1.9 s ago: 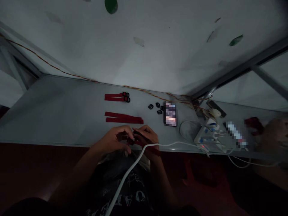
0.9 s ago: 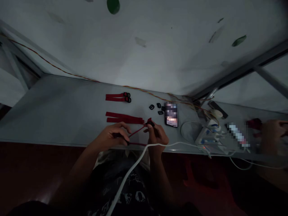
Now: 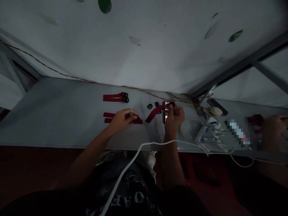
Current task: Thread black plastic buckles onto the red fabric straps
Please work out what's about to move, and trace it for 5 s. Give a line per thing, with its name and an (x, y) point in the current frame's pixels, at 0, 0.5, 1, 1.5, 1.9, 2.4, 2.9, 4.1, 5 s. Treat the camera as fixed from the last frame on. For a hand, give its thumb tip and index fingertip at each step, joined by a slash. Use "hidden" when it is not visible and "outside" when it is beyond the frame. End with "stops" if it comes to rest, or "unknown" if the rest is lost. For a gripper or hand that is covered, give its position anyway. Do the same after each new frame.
red fabric strap: (155, 112) (167, 120) (142, 132) (129, 111) (125, 114) stops
red fabric strap: (112, 100) (112, 100) (112, 100) (112, 100) (111, 99) (115, 100) (124, 122) (127, 140) (128, 134)
black plastic buckle: (136, 118) (160, 99) stops
black plastic buckle: (171, 104) (165, 113) (161, 109) (158, 112) stops
black plastic buckle: (126, 100) (126, 100) (126, 100) (126, 100) (126, 100) (126, 100) (131, 112) (127, 132) (126, 133)
black plastic buckle: (123, 100) (123, 100) (123, 100) (123, 100) (124, 102) (126, 106) (129, 112) hidden (128, 135)
left hand: (137, 117)/(137, 116) (161, 114)/(158, 124) (144, 127)/(137, 139) (132, 111)/(128, 113) (122, 102)/(123, 96) (124, 102)/(125, 98) (126, 115)/(128, 109) (122, 135)/(127, 134) (123, 137)/(127, 133)
right hand: (171, 105)/(172, 106) (165, 111)/(165, 111) (161, 108)/(162, 109) (154, 111)/(155, 107) (132, 118)/(131, 112) (128, 113)/(129, 107) (132, 114)/(130, 108) (127, 134)/(128, 130) (130, 139)/(128, 135)

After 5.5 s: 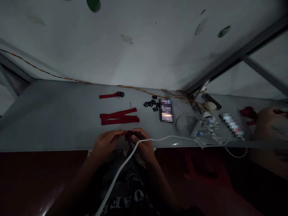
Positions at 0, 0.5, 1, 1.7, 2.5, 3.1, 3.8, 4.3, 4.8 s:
red fabric strap: (129, 138) (130, 145) (126, 143) (123, 142) (130, 137) (156, 136) (149, 126) (126, 122) (120, 104)
black plastic buckle: (128, 136) hidden hidden (121, 142) (122, 142) (140, 115) (152, 109) hidden hidden
black plastic buckle: (130, 134) hidden hidden (126, 140) (136, 127) (164, 125) (151, 124) (155, 113) (155, 110)
left hand: (119, 135)/(125, 133) (123, 145)/(127, 147) (125, 149)/(126, 143) (122, 148)/(118, 144) (124, 141)/(120, 143) (141, 114)/(138, 115) (149, 124)/(146, 128) (134, 118)/(131, 124) (123, 105)/(122, 99)
right hand: (131, 135)/(130, 132) (128, 151)/(132, 142) (126, 144)/(129, 141) (126, 139)/(121, 136) (136, 127)/(136, 129) (162, 126)/(164, 126) (151, 126)/(152, 125) (152, 113)/(154, 113) (151, 111)/(152, 110)

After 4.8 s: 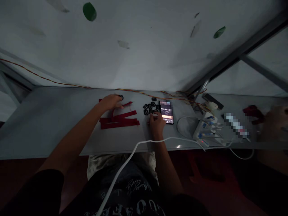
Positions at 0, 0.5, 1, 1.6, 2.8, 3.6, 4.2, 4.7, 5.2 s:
red fabric strap: (120, 107) (119, 108) (114, 111) stops
red fabric strap: (102, 100) (102, 100) (110, 99) (118, 121) (114, 140) (114, 149) (124, 150) (120, 146) (121, 148)
black plastic buckle: (122, 98) (122, 98) (122, 97) (128, 114) (124, 131) (125, 141) hidden hidden hidden
black plastic buckle: (118, 97) (118, 97) (118, 97) (124, 113) (123, 134) (127, 141) hidden hidden hidden
left hand: (122, 108)/(121, 103) (112, 110)/(116, 108) (118, 100)/(119, 94) (125, 116)/(126, 108) (121, 131)/(124, 129) (119, 139)/(125, 137) (125, 151)/(124, 157) (127, 151)/(127, 148) (129, 152)/(127, 149)
right hand: (151, 113)/(152, 113) (150, 114)/(149, 114) (150, 114)/(149, 114) (127, 120)/(128, 111) (125, 135)/(125, 129) (130, 143)/(128, 136) (127, 153)/(132, 143) (129, 145)/(131, 142) (132, 142)/(129, 135)

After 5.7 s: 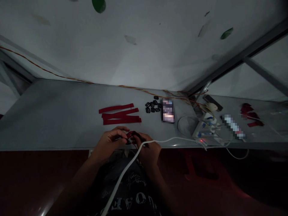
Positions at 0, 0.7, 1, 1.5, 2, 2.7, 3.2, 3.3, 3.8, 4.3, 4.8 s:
red fabric strap: (122, 113) (122, 113) (122, 113) (122, 113) (122, 113) (122, 113) (122, 113) (122, 113) (118, 107) stops
red fabric strap: (133, 135) (137, 142) (135, 141) (126, 132) (139, 128) (158, 135) (132, 130) (128, 119) (123, 121) (120, 125) (115, 127)
black plastic buckle: (128, 141) (127, 148) (126, 141) (124, 131) (125, 131) (150, 98) stops
black plastic buckle: (135, 136) (146, 130) (156, 115) (155, 109) (155, 109) hidden hidden hidden hidden hidden hidden
black plastic buckle: hidden hidden hidden hidden hidden hidden (148, 110) (148, 110) (148, 110) (148, 110) (147, 123)
left hand: (127, 140)/(126, 139) (130, 149)/(127, 150) (130, 144)/(127, 146) (124, 126)/(126, 130) (132, 134)/(132, 130) (151, 101)/(152, 97) (134, 129)/(129, 134) (123, 119)/(120, 124) (114, 116)/(115, 112) (108, 129)/(115, 125) (127, 133)/(127, 130)
right hand: (134, 136)/(133, 133) (145, 132)/(146, 131) (152, 113)/(154, 114) (131, 135)/(129, 126) (150, 129)/(148, 125) (163, 133)/(161, 131) (145, 124)/(144, 119) (140, 118)/(138, 114) (136, 110)/(133, 106) (146, 121)/(142, 117) (145, 125)/(145, 125)

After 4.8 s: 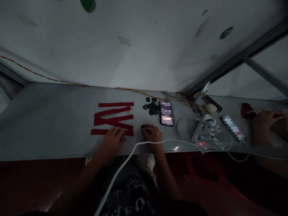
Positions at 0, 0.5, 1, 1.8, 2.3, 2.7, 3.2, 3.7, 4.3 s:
red fabric strap: (112, 132) (110, 136) (117, 138) (119, 139) (127, 138) (138, 134) (135, 133) (128, 136) (118, 137)
black plastic buckle: (144, 127) (136, 136) (136, 139) (131, 142) (139, 137) (153, 134) (153, 135) (149, 136) (142, 138)
black plastic buckle: (145, 107) (145, 107) (145, 107) (145, 107) (145, 107) (146, 107) (145, 117) (124, 128) (109, 139)
left hand: (124, 137)/(124, 134) (129, 136)/(130, 134) (132, 140)/(133, 141) (129, 141)/(128, 141) (129, 137)/(129, 137) (148, 117)/(148, 116) (144, 120)/(144, 120) (125, 126)/(124, 122) (110, 136)/(113, 132)
right hand: (143, 129)/(142, 128) (137, 136)/(135, 134) (136, 138)/(135, 139) (130, 145)/(129, 138) (140, 136)/(138, 135) (158, 133)/(157, 130) (135, 136)/(132, 132) (130, 139)/(127, 135) (120, 136)/(119, 136)

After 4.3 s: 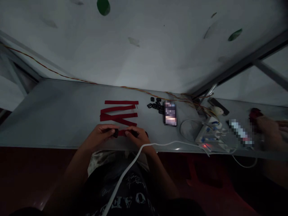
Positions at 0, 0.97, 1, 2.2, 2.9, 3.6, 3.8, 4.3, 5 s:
red fabric strap: (123, 133) (124, 133) (124, 133) (126, 135) (126, 121) (121, 120) (121, 120) (127, 125) (127, 126)
black plastic buckle: (146, 134) (146, 136) (146, 136) hidden hidden (139, 120) (139, 120) (140, 126) (139, 126)
black plastic buckle: (116, 133) (120, 133) (120, 133) (125, 134) (120, 121) (108, 120) (108, 120) (111, 124) (119, 126)
left hand: (116, 130)/(118, 127) (123, 132)/(122, 129) (123, 132)/(121, 128) (125, 133)/(127, 131) (124, 119)/(123, 117) (107, 120)/(105, 119) (107, 119)/(106, 118) (113, 123)/(112, 122) (117, 129)/(119, 121)
right hand: (125, 132)/(123, 131) (125, 131)/(123, 128) (125, 132)/(123, 128) (127, 135)/(125, 134) (121, 128)/(126, 113) (132, 123)/(131, 116) (132, 123)/(131, 117) (109, 130)/(110, 121) (134, 124)/(135, 120)

